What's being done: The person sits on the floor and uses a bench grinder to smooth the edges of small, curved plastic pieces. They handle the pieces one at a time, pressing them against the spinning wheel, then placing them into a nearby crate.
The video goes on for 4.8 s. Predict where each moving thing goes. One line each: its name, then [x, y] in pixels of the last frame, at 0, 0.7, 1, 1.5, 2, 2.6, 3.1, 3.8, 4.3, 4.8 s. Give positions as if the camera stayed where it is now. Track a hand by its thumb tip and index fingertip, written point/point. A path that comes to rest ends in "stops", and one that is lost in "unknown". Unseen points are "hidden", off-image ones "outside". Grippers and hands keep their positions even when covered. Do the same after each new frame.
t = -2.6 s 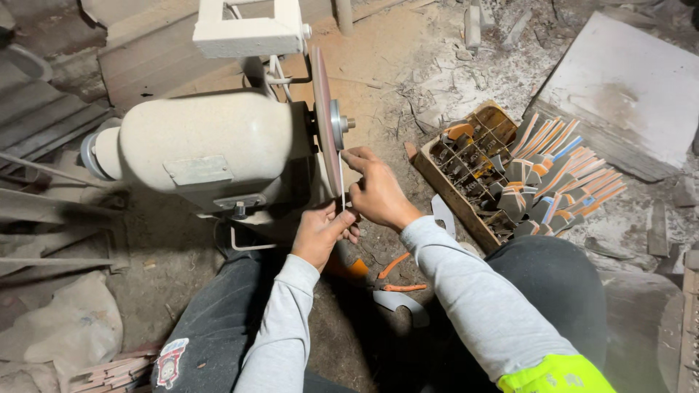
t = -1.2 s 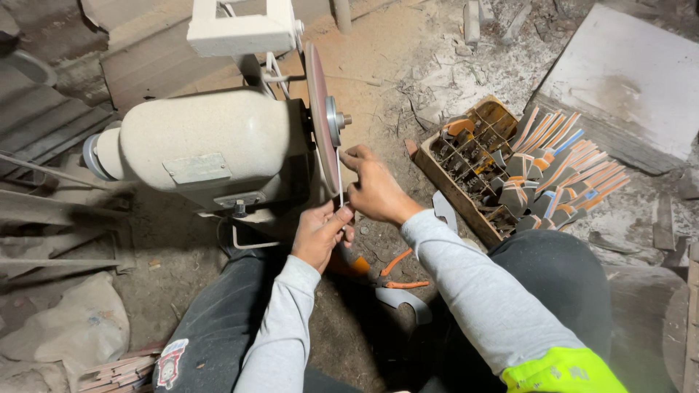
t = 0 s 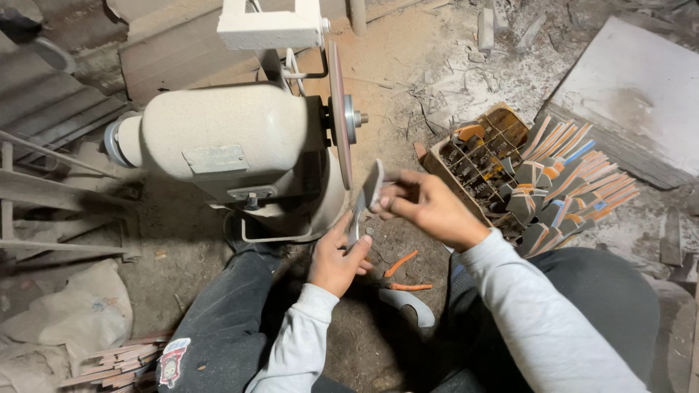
pale gray curved plastic piece: [366, 202] [361, 197] [354, 228] [348, 205] [341, 234] [322, 232] [373, 264] [353, 220] [387, 289] [387, 294]
left hand: [366, 242]/[352, 215] [368, 243]/[365, 236] [370, 244]/[341, 219] [360, 227]/[367, 225] [366, 248]/[351, 223] [363, 252]/[333, 220] [378, 274]/[390, 256] [385, 274]/[365, 247] [364, 273]/[344, 251] [322, 248]/[302, 233]
right hand: [381, 206]/[371, 180] [379, 220]/[354, 198] [389, 221]/[372, 205] [369, 204]/[356, 184] [381, 224]/[362, 207] [381, 201]/[374, 206] [390, 192]/[380, 192] [379, 234]/[373, 222] [416, 303]/[417, 295] [413, 305]/[414, 299]

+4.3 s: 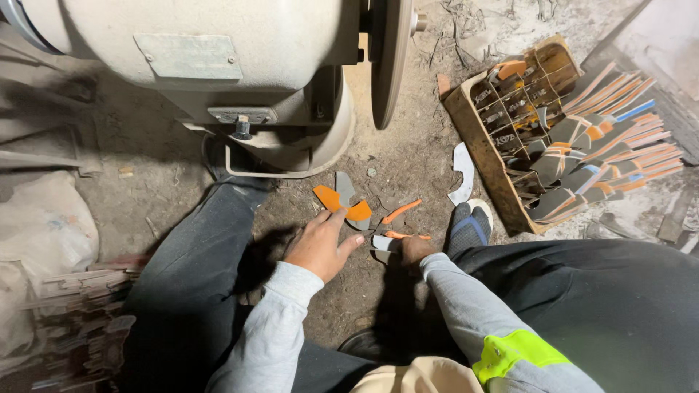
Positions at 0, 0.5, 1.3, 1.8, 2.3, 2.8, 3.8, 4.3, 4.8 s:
pale gray curved plastic piece: [383, 258] [383, 262] hidden hidden [355, 267] stops
orange curved plastic piece: [336, 205] [336, 205] [336, 205] [336, 205] [336, 205] [336, 205] [331, 194] [347, 185] [345, 182]
left hand: [361, 239]/[339, 209] [315, 208]/[291, 184] [320, 212]/[300, 190] [320, 215]/[300, 192] [324, 218]/[303, 190] stops
right hand: [403, 263]/[404, 254] [400, 264]/[401, 258] [349, 222]/[345, 206] [352, 225]/[345, 209] [400, 250]/[406, 233] [406, 247]/[408, 241] [357, 217]/[355, 202] [354, 211]/[361, 201] [349, 217]/[359, 195]

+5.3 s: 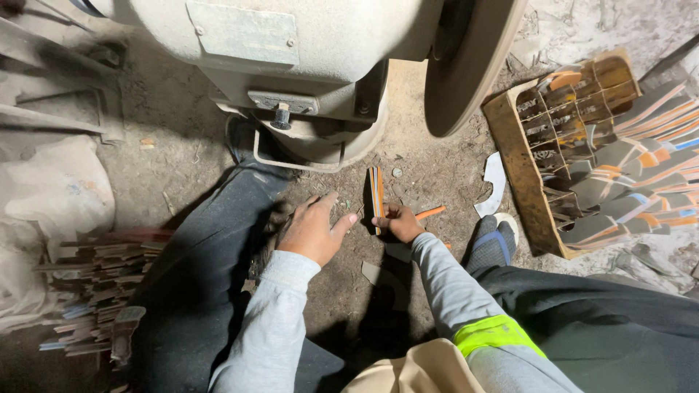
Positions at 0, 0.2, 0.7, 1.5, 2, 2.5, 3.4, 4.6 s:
orange curved plastic piece: [380, 196] [380, 197] [377, 196] [437, 298] [525, 207] [555, 175] [512, 180] [513, 158]
left hand: [354, 217]/[332, 192] [354, 218]/[333, 193] [355, 217]/[332, 192] [400, 270]/[399, 242] [414, 221]/[416, 208] [432, 191]/[432, 196] [420, 197]/[425, 188] [425, 177]/[426, 183]
right hand: [374, 222]/[375, 214] [373, 222]/[375, 215] [367, 222]/[374, 220] [461, 226]/[454, 212] [447, 172]/[448, 128] [464, 151]/[454, 100] [452, 167]/[439, 115] [448, 145]/[443, 87]

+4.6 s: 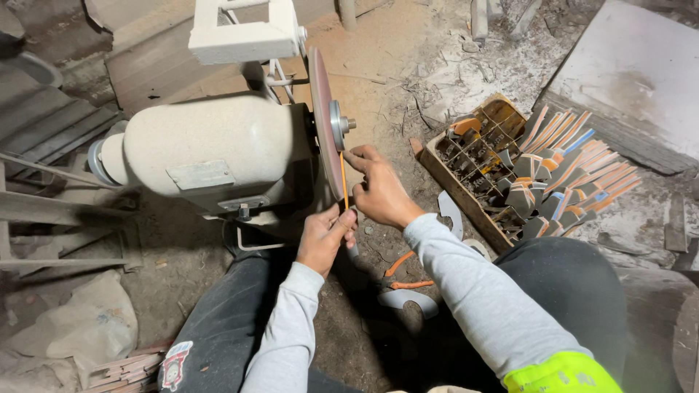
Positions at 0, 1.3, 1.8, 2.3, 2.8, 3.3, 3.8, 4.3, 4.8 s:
orange curved plastic piece: [344, 183] [347, 190] [361, 218] [350, 211] [344, 179] [375, 229] [346, 193] [384, 234] [370, 216]
left hand: [353, 212]/[359, 216] [356, 225]/[360, 236] [356, 265]/[342, 235] [366, 258]/[367, 243] [350, 206]/[358, 212] [367, 269]/[349, 243] [361, 239]/[362, 233] [390, 282]/[368, 257] [391, 261]/[368, 222]
right hand: [361, 186]/[346, 152] [365, 203]/[350, 162] [384, 235]/[374, 200] [373, 227]/[347, 188] [359, 181]/[345, 147] [403, 243]/[376, 219] [368, 210]/[346, 170] [402, 250]/[387, 218] [381, 199]/[376, 195]

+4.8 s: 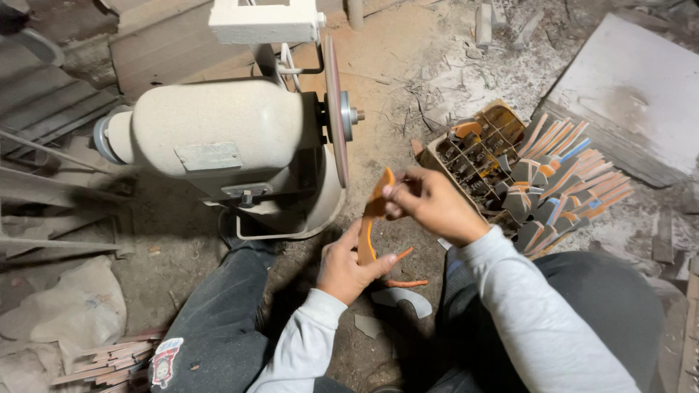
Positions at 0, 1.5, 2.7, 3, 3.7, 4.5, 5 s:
orange curved plastic piece: [372, 213] [346, 177] [347, 193] [369, 233] [342, 175] [350, 189] [349, 208]
left hand: [392, 258]/[369, 219] [365, 206]/[364, 194] [369, 235]/[365, 216] [374, 277]/[378, 264] [350, 213]/[343, 196] [359, 240]/[352, 214] [361, 261]/[353, 229]
right hand: [385, 196]/[380, 191] [365, 182]/[347, 155] [369, 204]/[352, 177] [379, 225]/[362, 206] [363, 180]/[343, 153] [371, 204]/[351, 175] [382, 220]/[353, 198]

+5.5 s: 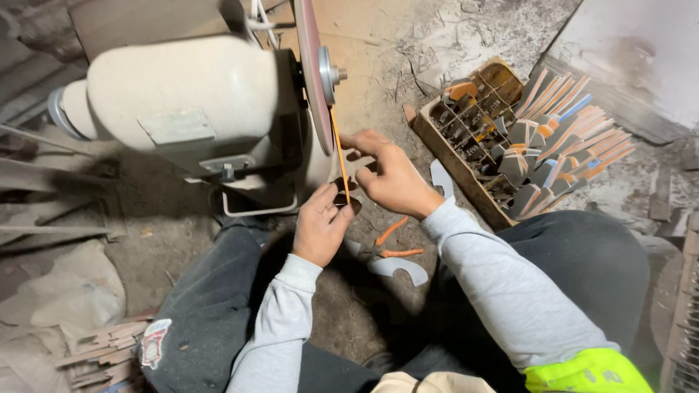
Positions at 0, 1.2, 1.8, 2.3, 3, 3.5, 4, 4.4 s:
orange curved plastic piece: [341, 156] [347, 156] [360, 192] [338, 138] [370, 207] [351, 198] [338, 158] [345, 199]
left hand: [353, 208]/[345, 184] [355, 211]/[345, 183] [351, 244]/[341, 212] [347, 175]/[346, 162] [410, 264]/[387, 234] [364, 227]/[340, 190] [342, 169]/[355, 168] [358, 232]/[346, 204]
right hand: [364, 171]/[339, 141] [368, 168]/[345, 145] [383, 204]/[361, 186] [356, 146]/[338, 112] [392, 233]/[373, 197] [381, 172]/[371, 154] [358, 149]/[336, 122] [385, 201]/[364, 189]

